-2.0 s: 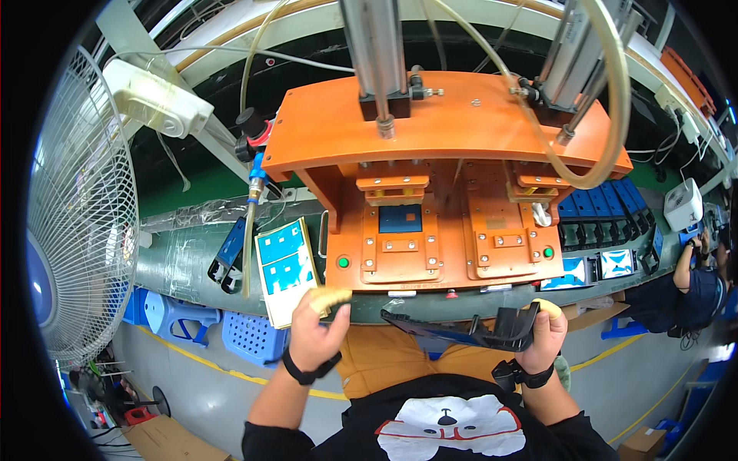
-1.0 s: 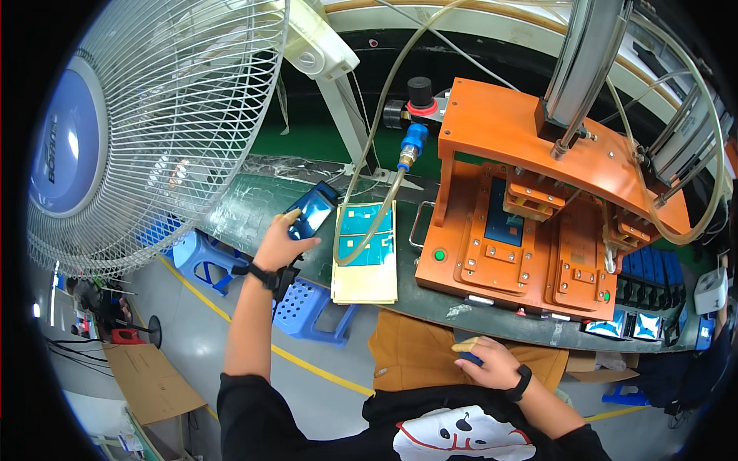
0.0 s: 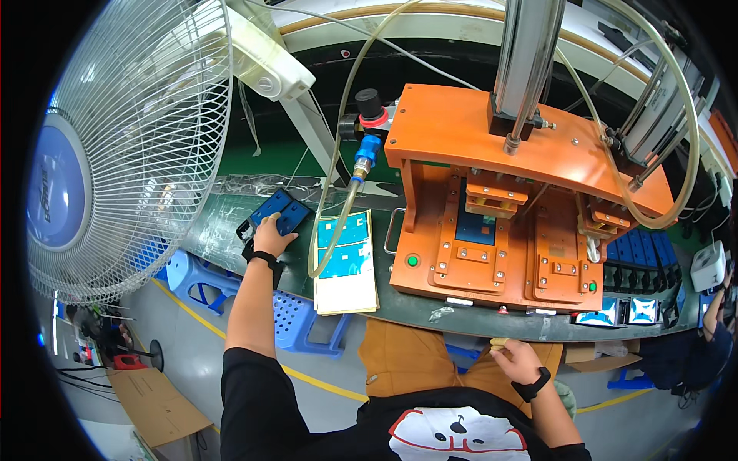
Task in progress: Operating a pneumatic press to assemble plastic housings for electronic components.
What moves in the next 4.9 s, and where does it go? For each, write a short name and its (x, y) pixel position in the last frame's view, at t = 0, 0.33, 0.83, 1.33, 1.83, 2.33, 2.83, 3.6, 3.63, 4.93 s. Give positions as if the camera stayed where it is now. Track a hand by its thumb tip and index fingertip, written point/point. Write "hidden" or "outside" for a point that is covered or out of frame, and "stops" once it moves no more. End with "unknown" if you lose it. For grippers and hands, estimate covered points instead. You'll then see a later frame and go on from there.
left hand: (295, 237)/(278, 214) (289, 235)/(272, 217) (319, 234)/(311, 219) (348, 231)/(360, 227) (443, 245)/(454, 232) (446, 238)/(453, 229) (414, 236)/(422, 218) (360, 243)/(388, 224) (354, 241)/(384, 224) (381, 171)/(384, 170)
right hand: (492, 353)/(495, 348) (494, 351)/(495, 347) (498, 346)/(495, 346) (498, 348)/(496, 348) (496, 345)/(493, 344) (495, 343)/(490, 342) (493, 343)/(490, 342) (476, 346)/(472, 343) (476, 345)/(472, 343) (482, 342)/(478, 339)

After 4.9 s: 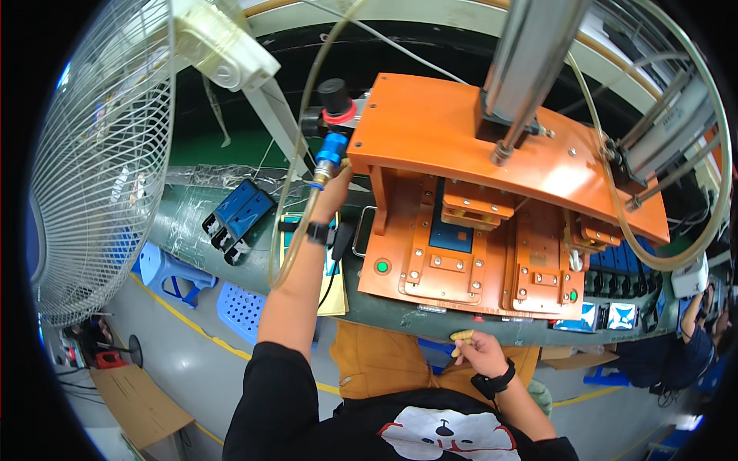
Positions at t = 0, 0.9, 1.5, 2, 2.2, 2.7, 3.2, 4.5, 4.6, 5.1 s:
black plastic housing with blue film: hidden hidden (330, 236) (374, 310) (408, 306) (418, 306) (451, 252) stops
left hand: (352, 165)/(356, 163) (353, 146)/(354, 148) (315, 283)/(314, 279) (393, 377)/(401, 358) (426, 370)/(436, 349) (417, 358)/(424, 343) (409, 353)/(416, 339) (387, 303)/(387, 274) (370, 291)/(367, 263) (342, 272)/(325, 252)
right hand: (457, 344)/(452, 341) (454, 342)/(452, 342) (447, 342)/(447, 342) (401, 404)/(396, 379) (433, 388)/(423, 378) (454, 377)/(446, 368) (468, 299)/(462, 283) (447, 368)/(449, 352) (433, 375)/(434, 360) (358, 356)/(347, 333)

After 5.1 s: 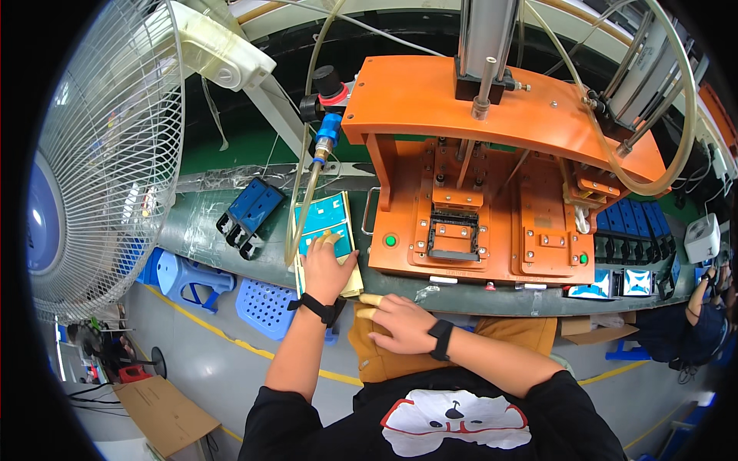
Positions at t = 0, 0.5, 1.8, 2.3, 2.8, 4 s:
black plastic housing with blue film: (454, 228) (454, 228) (527, 359) (525, 347) (511, 344) (267, 220)
blue adhesive film with cutouts: (324, 242) (259, 233) (436, 201) (432, 188) (457, 190) (454, 197)
left hand: (354, 255)/(337, 238) (228, 233)/(234, 235) (415, 167)/(420, 143) (406, 162)/(408, 138) (420, 186)/(420, 168) (282, 239)/(260, 220)
right hand: (374, 336)/(362, 313) (360, 323)/(345, 292) (589, 364)/(588, 351) (579, 352)/(576, 340) (555, 354)/(555, 342) (436, 351)/(434, 339)

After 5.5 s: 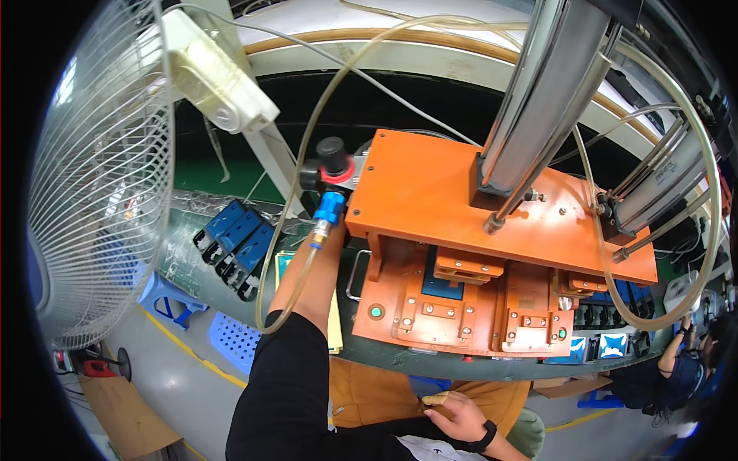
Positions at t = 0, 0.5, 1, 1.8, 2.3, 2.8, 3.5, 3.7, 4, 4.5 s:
black plastic housing with blue film: hidden (333, 237) (354, 332) (434, 320) (439, 295) (441, 299) stops
blue adhesive film with cutouts: (287, 266) (287, 266) (287, 266) (287, 266) (287, 266) (287, 266) (287, 266) (287, 266) (303, 275) (375, 378)
yellow backing sheet: (321, 309) (321, 309) (321, 309) (321, 309) (321, 309) (321, 309) (321, 309) (321, 309) (305, 295) (379, 383)
left hand: (356, 165)/(360, 164) (327, 264)/(338, 256) (364, 395)/(365, 382) (405, 391)/(420, 378) (390, 379)/(400, 368) (381, 358)/(388, 343) (364, 344)/(353, 312) (344, 346)/(328, 323) (315, 332)/(311, 321) (410, 427)/(414, 416)
right hand: (427, 414)/(425, 402) (419, 410)/(415, 397) (373, 413)/(370, 393) (464, 378)/(464, 370) (444, 333)/(444, 298) (443, 339)/(447, 298) (415, 419)/(415, 401) (422, 418)/(421, 405) (415, 414)/(412, 400) (408, 368)/(387, 363)

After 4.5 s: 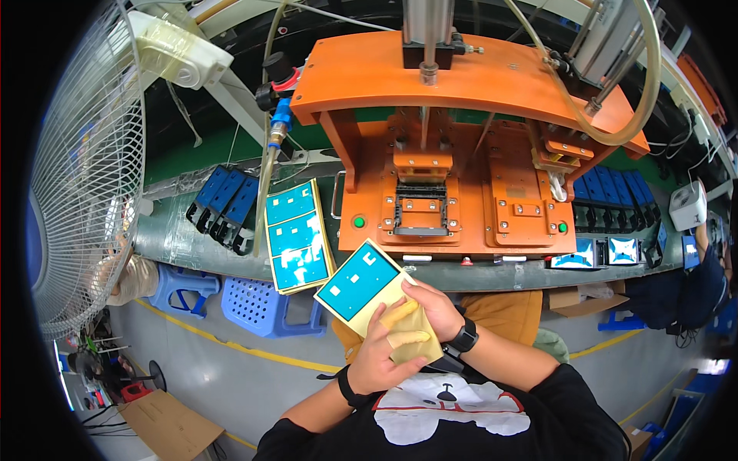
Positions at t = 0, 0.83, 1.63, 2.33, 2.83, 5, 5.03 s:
black plastic housing with blue film: (421, 202) (421, 202) (422, 181) (632, 222) (601, 155) hidden hidden
blue adhesive film with cutouts: (357, 280) (452, 297) (421, 298) (408, 186) (405, 183) (419, 164) (419, 164)
yellow backing sheet: (378, 304) (534, 338) (514, 367) (514, 367) (514, 367) hidden hidden
left hand: (416, 347)/(417, 332) (386, 297)/(389, 289) (393, 295)/(398, 283) (386, 160)/(390, 149) (386, 146)/(389, 131) (252, 247)/(226, 232) (248, 245)/(219, 231)
right hand: (405, 282)/(383, 281) (552, 337)/(548, 336) (420, 239)/(426, 212) (665, 268)/(655, 259) (618, 160)/(610, 158) (535, 360)/(510, 316) (532, 360)/(506, 315)

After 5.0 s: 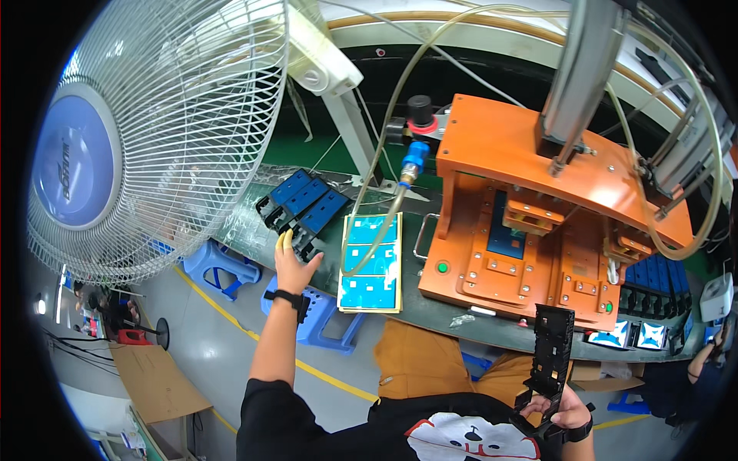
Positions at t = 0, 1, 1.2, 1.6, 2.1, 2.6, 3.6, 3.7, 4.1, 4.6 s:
black plastic housing with blue film: (299, 202) (255, 195) (252, 193) (248, 189) (264, 185) (264, 185) hidden hidden hidden hidden
black plastic housing with blue film: (284, 191) (256, 176) (253, 175) (250, 173) (264, 172) (264, 172) hidden hidden hidden hidden
black plastic housing with blue film: (318, 218) (267, 203) (264, 198) (258, 195) (270, 194) (270, 194) hidden hidden hidden hidden
black plastic housing: (549, 366) (502, 362) (492, 361) (479, 357) (509, 343) (510, 303) (506, 262) stops
left hand: (316, 254)/(291, 232) (266, 228)/(243, 219) (262, 221)/(242, 215) (250, 218)/(239, 227) (269, 267)/(273, 265) (475, 370)/(498, 331) (474, 310)/(485, 250) (456, 308)/(459, 259) (420, 301)/(420, 273) (314, 164)/(315, 162)
right hand: (553, 419)/(541, 376) (517, 425)/(505, 372) (509, 424)/(498, 371) (496, 423)/(487, 371) (502, 413)/(494, 360) (514, 362)/(477, 326) (489, 382)/(477, 362) (486, 385)/(477, 363) (480, 375)/(474, 357) (480, 359)/(477, 352)

